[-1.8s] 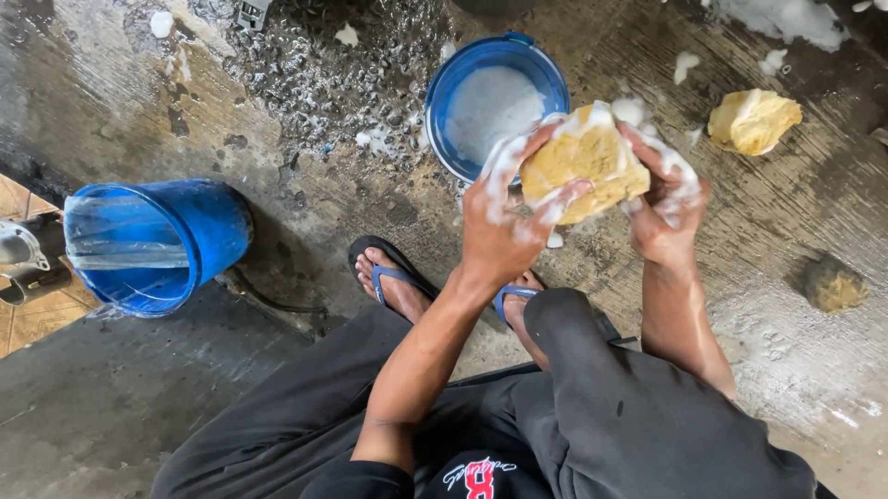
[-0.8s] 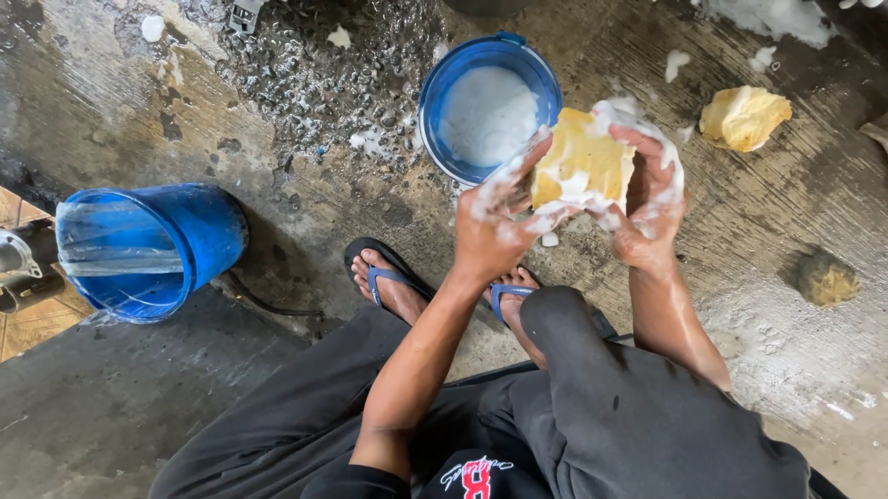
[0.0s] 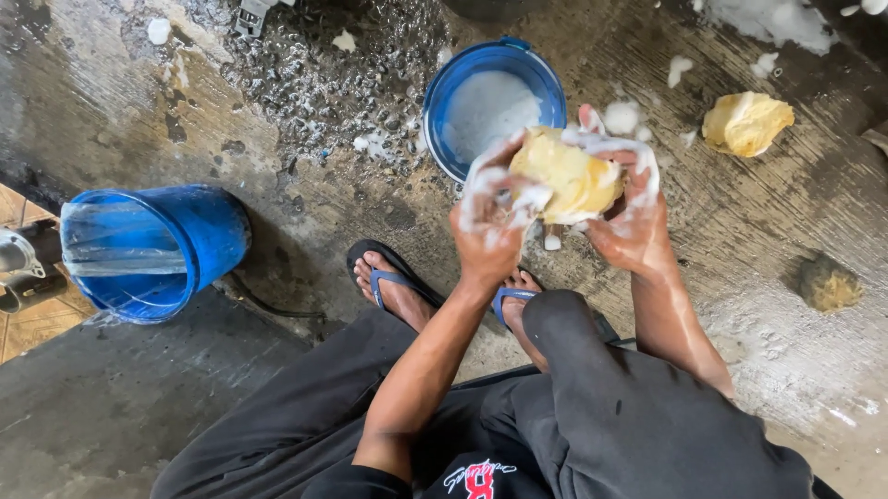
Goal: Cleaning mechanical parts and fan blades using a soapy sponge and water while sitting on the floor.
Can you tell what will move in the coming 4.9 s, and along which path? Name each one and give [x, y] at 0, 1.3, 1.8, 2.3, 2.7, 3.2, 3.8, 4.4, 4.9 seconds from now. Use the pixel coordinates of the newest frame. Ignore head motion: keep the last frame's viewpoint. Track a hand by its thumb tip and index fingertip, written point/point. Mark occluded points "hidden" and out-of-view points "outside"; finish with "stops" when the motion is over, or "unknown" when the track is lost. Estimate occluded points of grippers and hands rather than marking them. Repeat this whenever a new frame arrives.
yellow soapy sponge: [566, 176] [603, 199] [587, 198] [564, 174] [584, 169] [488, 176] [479, 174] [475, 169] [488, 164]
wooden-handled wire brush: hidden hidden hidden [559, 237] [559, 237] [570, 192] [629, 149] [632, 136] [641, 130]
grey steel wool scrubber: hidden [531, 228] [525, 217] [620, 221] [598, 176] [585, 148] [582, 139] stops
left hand: [545, 206]/[531, 179] [579, 253]/[572, 231] [560, 219]/[540, 172] [525, 202]/[525, 207] [561, 221]/[511, 162] [486, 184]/[452, 147] [467, 177]/[446, 145] [446, 167]/[445, 140] [476, 161]/[458, 137]
right hand: [570, 224]/[593, 151] [637, 237]/[636, 135] [608, 203]/[611, 172] [598, 202]/[593, 151] [587, 214]/[605, 168] [552, 214]/[575, 193] [622, 177]/[634, 152] [631, 177]/[645, 145] [629, 159]/[651, 135]

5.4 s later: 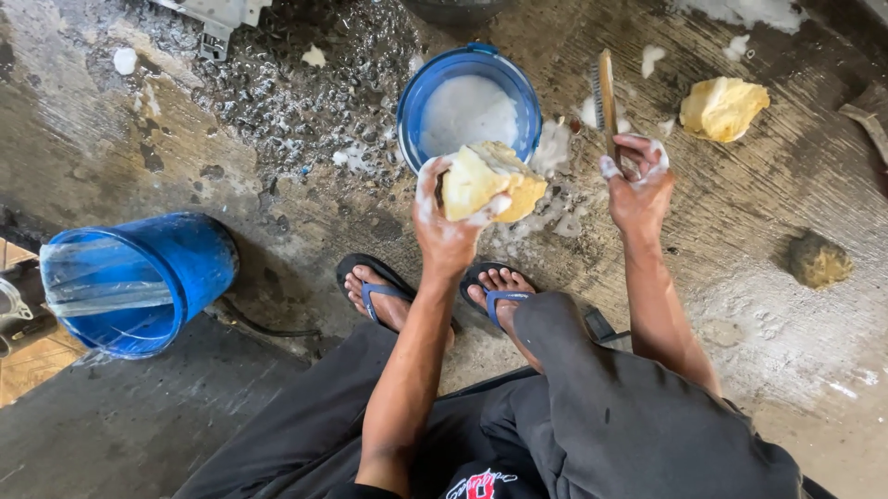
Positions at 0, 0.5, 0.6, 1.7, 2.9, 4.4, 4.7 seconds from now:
yellow soapy sponge: [491, 183] [506, 191] [513, 193] [547, 177] [557, 161] [545, 165] [579, 148]
wooden-handled wire brush: [608, 114] [587, 123] [571, 128] [540, 106] stops
left hand: [513, 202]/[460, 160] [525, 209]/[478, 179] [530, 210]/[490, 181] [529, 211]/[519, 200] [536, 210]/[539, 187] [496, 211]/[504, 206] [495, 199]/[507, 199]
right hand: [604, 159]/[616, 142] [588, 168]/[593, 154] [584, 169]/[579, 157] [529, 223]/[564, 151] [536, 211]/[576, 138] [528, 210]/[570, 141] [558, 195]/[606, 128]

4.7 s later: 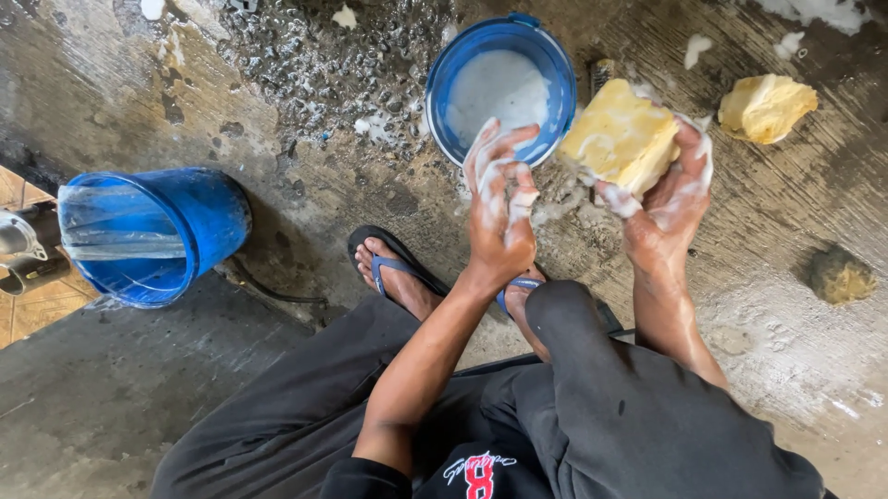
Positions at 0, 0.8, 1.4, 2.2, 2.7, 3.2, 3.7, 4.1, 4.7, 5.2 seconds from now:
yellow soapy sponge: [622, 137] [596, 149] [599, 155] [585, 168] [593, 159] [594, 141] [579, 168] [591, 174] [595, 166] [601, 166]
left hand: [525, 184]/[538, 185] [581, 194]/[564, 132] [554, 183]/[545, 182] [564, 206]/[570, 200] [565, 193]/[574, 181] [547, 188]/[537, 143] [559, 204]/[532, 155] [560, 204]/[542, 194] [548, 198]/[538, 199] [563, 203]/[563, 178]
right hand: [593, 186]/[654, 118] [583, 201]/[624, 129] [614, 192]/[625, 130] [590, 211]/[600, 153] [583, 205]/[608, 142] [569, 192]/[581, 175] [554, 224]/[610, 128] [583, 217]/[619, 137] [590, 203]/[612, 124] [597, 204]/[621, 128]

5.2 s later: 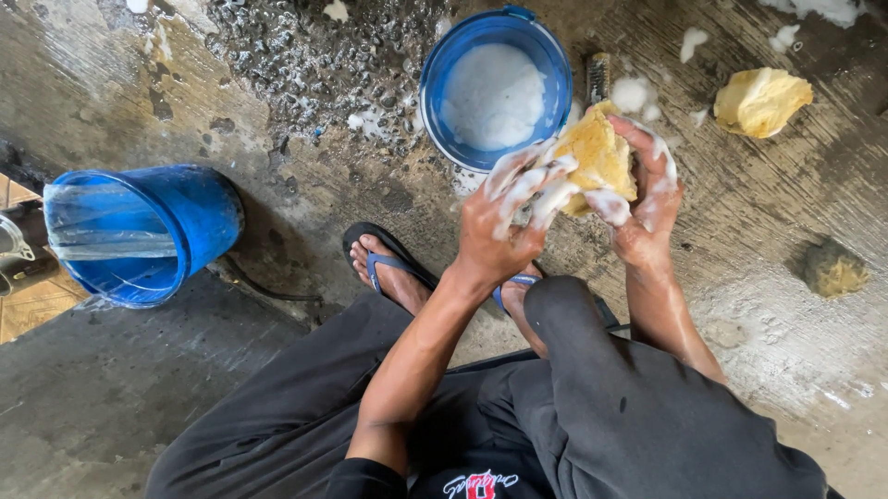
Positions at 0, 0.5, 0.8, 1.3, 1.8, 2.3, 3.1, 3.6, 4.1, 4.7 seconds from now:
yellow soapy sponge: [594, 157] [587, 165] [594, 159] [632, 123] [488, 126] hidden hidden hidden hidden hidden
grey five-blade fan: hidden hidden hidden hidden hidden hidden hidden [326, 150] [362, 145] [365, 135]
left hand: [556, 194]/[556, 169] [533, 189]/[542, 179] [539, 187]/[544, 182] [564, 260]/[589, 231] outside outside [158, 43]/[167, 28] [379, 217]/[369, 201] [424, 204]/[411, 190] [452, 189]/[444, 175]
right hand: [590, 195]/[614, 118] [582, 198]/[606, 130] [594, 191]/[621, 122] [622, 161]/[662, 77] [493, 149]/[485, 116] [490, 131]/[493, 118] [520, 102]/[529, 76] [547, 77]/[563, 73] [567, 84]/[583, 71] [576, 62]/[589, 47]

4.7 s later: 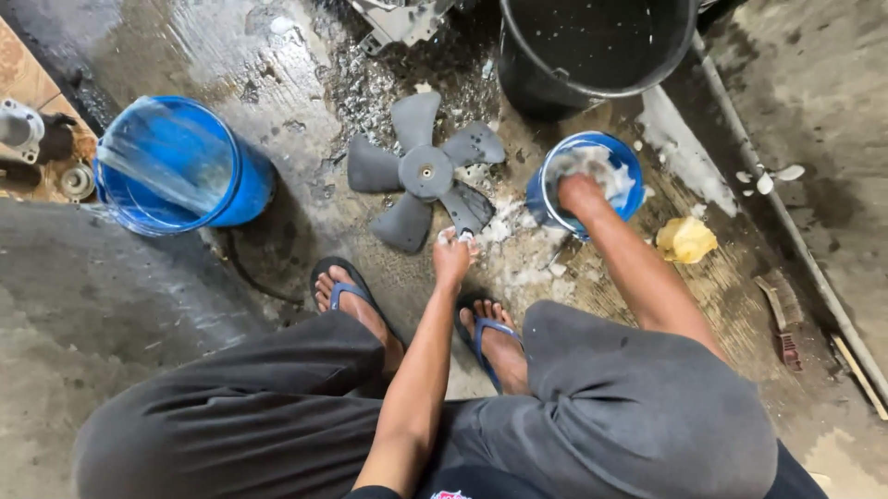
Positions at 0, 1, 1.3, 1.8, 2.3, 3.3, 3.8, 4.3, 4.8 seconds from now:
yellow soapy sponge: hidden hidden hidden hidden hidden hidden [593, 159] [467, 163] [446, 181]
small blue bucket of soapy water: [590, 184] [590, 175] [607, 167] [605, 155] [605, 157] [614, 151] [600, 163] [594, 173] [594, 173]
grey five-blade fan: [426, 172] [430, 167] [430, 167] [430, 167] [430, 167] [430, 167] [430, 167] [442, 196] [442, 187]
left hand: [466, 239]/[458, 233] [567, 210]/[542, 188] [590, 203]/[562, 171] [585, 206]/[575, 182] [599, 196]/[569, 175] [591, 195]/[571, 178] [583, 198]/[561, 184] [445, 231]/[404, 184] [448, 227]/[424, 192]
right hand: [564, 193]/[571, 190] [574, 191]/[582, 183] [573, 179]/[587, 173] [572, 167]/[584, 166] [577, 171]/[588, 164] [575, 172]/[583, 162] [602, 158]/[600, 145] [470, 180]/[472, 154] [448, 204]/[439, 181]

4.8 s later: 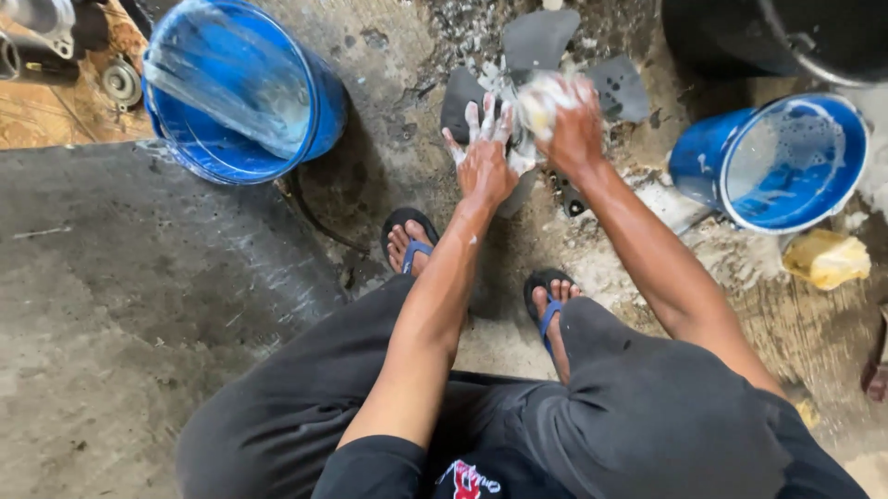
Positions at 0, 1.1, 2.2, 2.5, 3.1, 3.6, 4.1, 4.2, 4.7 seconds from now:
yellow soapy sponge: [544, 105] [576, 225] [572, 170] [602, 184] [567, 180] [578, 207] [589, 184] [591, 179] [602, 155]
grey five-blade fan: [534, 111] [552, 135] [524, 116] [527, 123] [517, 112] [521, 105] [513, 116] [512, 121] [522, 126]
left hand: [525, 163]/[507, 111] [500, 157]/[546, 106] [514, 117]/[557, 90] [514, 126]/[559, 98] [500, 122]/[546, 87] [508, 134]/[549, 88] [495, 152]/[551, 107] [510, 166]/[542, 94] [523, 147]/[542, 121]
right hand: [536, 136]/[536, 104] [570, 238]/[568, 211] [561, 167]/[557, 160] [593, 186]/[599, 171] [560, 186]/[558, 170] [577, 222]/[572, 196] [685, 161]/[690, 143] [673, 161]/[676, 146] [598, 171]/[618, 145]

